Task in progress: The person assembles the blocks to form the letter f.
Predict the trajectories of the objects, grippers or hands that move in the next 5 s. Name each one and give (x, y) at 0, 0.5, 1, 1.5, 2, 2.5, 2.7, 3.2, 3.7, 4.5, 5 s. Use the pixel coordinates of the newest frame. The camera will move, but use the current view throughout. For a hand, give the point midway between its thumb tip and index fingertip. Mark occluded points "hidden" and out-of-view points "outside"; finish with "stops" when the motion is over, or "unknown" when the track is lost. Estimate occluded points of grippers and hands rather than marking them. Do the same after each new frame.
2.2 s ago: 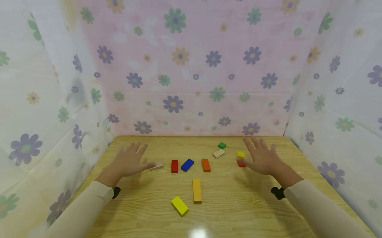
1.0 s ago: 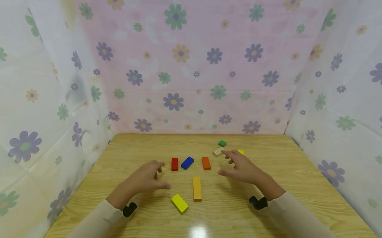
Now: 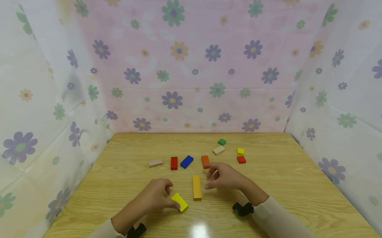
yellow rectangular block: (180, 202) (180, 202) (180, 202) (179, 202) (180, 201) (180, 201) (181, 201) (191, 203) (197, 204) (198, 207) (199, 207)
left hand: (180, 199) (181, 205) (183, 206) (183, 208) (182, 207) (182, 207) (183, 207) (192, 209) (197, 209) (199, 212) (200, 212)
right hand: (207, 177) (205, 182) (202, 185) (202, 187) (202, 188) (202, 188) (202, 188) (203, 185) stops

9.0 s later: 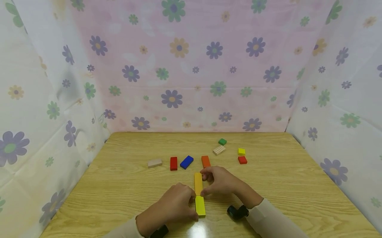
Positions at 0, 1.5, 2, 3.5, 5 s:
left hand: (198, 215) (198, 215) (198, 214) (198, 214) (199, 182)

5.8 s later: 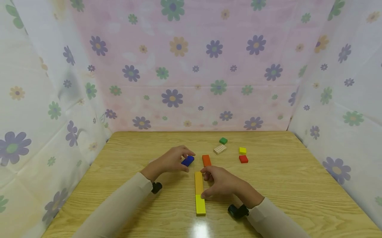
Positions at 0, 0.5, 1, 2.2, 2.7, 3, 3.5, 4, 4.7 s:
blue rectangular block: (188, 161) (188, 161) (188, 162) (190, 161) (190, 160) (193, 161) (194, 162) (196, 163) (197, 164)

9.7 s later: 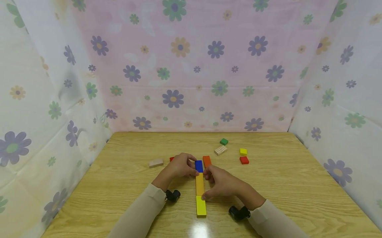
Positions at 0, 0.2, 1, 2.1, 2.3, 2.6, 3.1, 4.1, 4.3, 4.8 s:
right hand: (206, 186) (206, 186) (206, 186) (206, 185) (206, 184) (205, 184) (205, 183) (206, 177) (207, 172) (210, 157)

